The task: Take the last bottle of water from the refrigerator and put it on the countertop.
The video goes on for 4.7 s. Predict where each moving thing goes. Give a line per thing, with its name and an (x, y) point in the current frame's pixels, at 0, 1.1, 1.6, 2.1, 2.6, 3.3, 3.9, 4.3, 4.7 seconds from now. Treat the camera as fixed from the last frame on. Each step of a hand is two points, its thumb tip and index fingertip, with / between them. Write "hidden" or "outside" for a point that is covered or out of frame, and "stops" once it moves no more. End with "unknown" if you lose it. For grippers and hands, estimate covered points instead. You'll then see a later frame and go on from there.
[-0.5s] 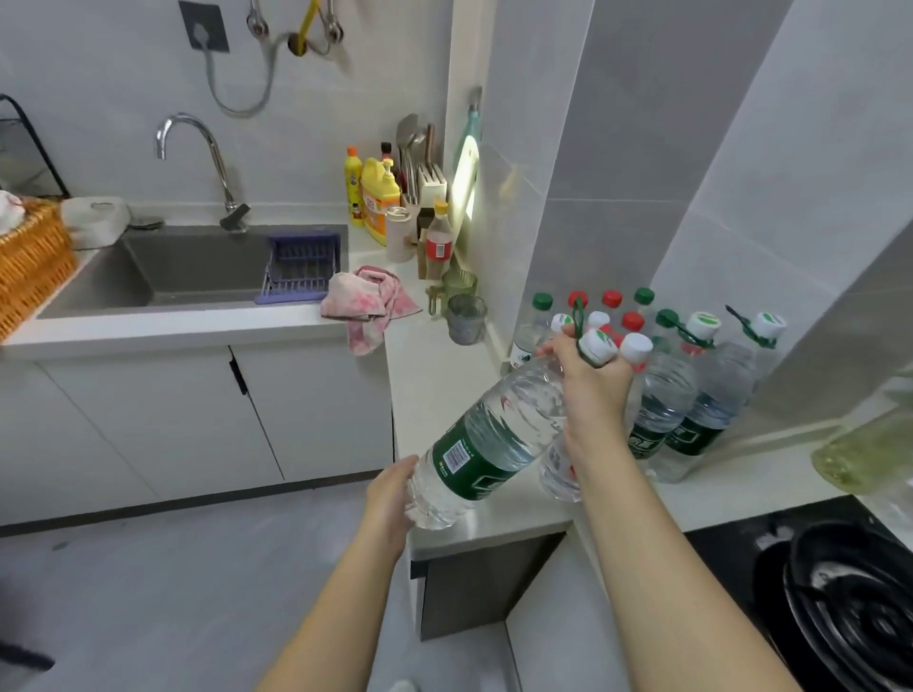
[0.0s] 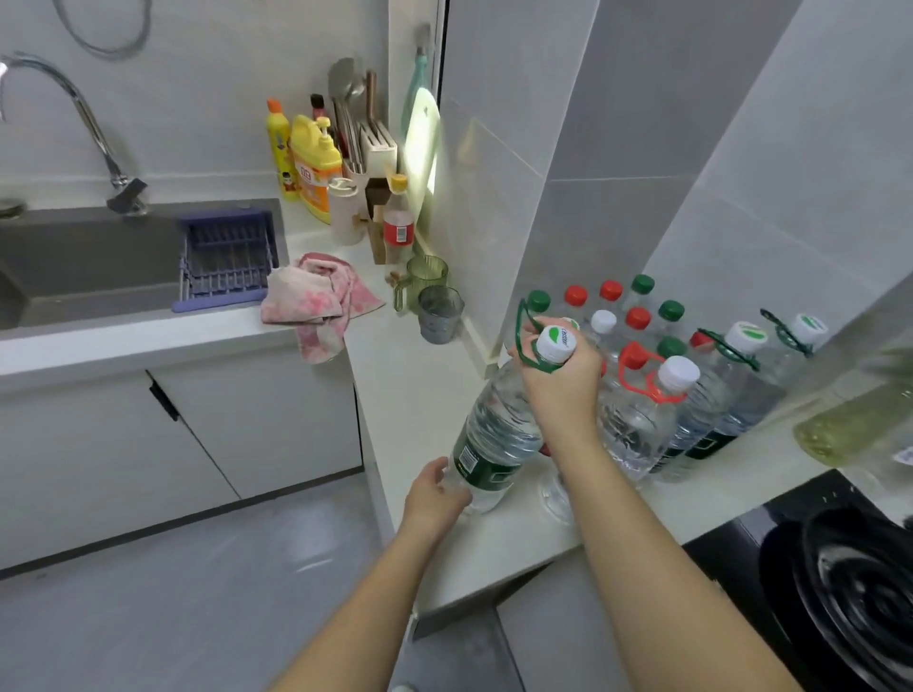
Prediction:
large water bottle with green label and green handle: (502, 428) (504, 343) (504, 341) (504, 347) (504, 347) (504, 347) (504, 347) (504, 347) hidden
small water bottle with white cap and green label: (593, 350) (593, 350) (553, 349) (557, 356) (554, 356) (557, 363) (557, 363) (557, 363) hidden
left hand: (465, 495)/(447, 462) (488, 420)/(467, 391) (502, 415)/(470, 383) (530, 427)/(531, 404) (535, 428)/(540, 422) (556, 446)/(564, 450) (450, 473)/(408, 425) outside unknown
right hand: (516, 344)/(527, 325) (488, 303)/(519, 283) (563, 341)/(552, 333) (560, 345)/(549, 335) (558, 337)/(550, 307) (602, 316)/(597, 326) (543, 373)/(531, 339) (296, 553)/(253, 473) unknown

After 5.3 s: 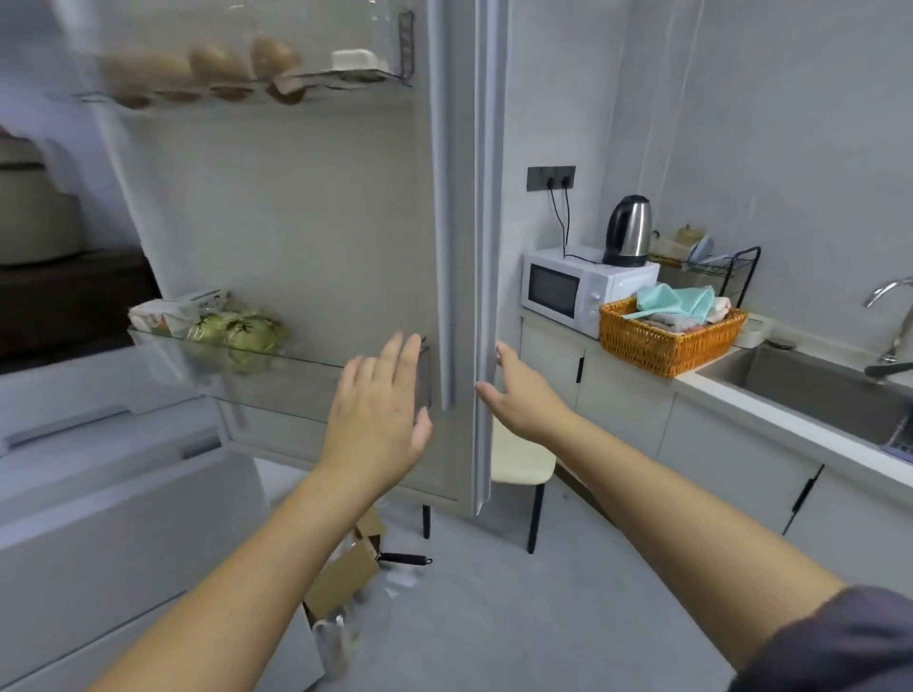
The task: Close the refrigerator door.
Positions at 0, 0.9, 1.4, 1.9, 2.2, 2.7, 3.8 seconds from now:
white upper refrigerator door: (307, 228) (162, 270) outside outside outside outside outside
left hand: (418, 418)/(407, 347) (274, 463)/(181, 351) outside outside outside outside outside
right hand: (479, 384)/(496, 346) (365, 463)/(364, 417) (92, 577)/(129, 484) outside outside outside outside

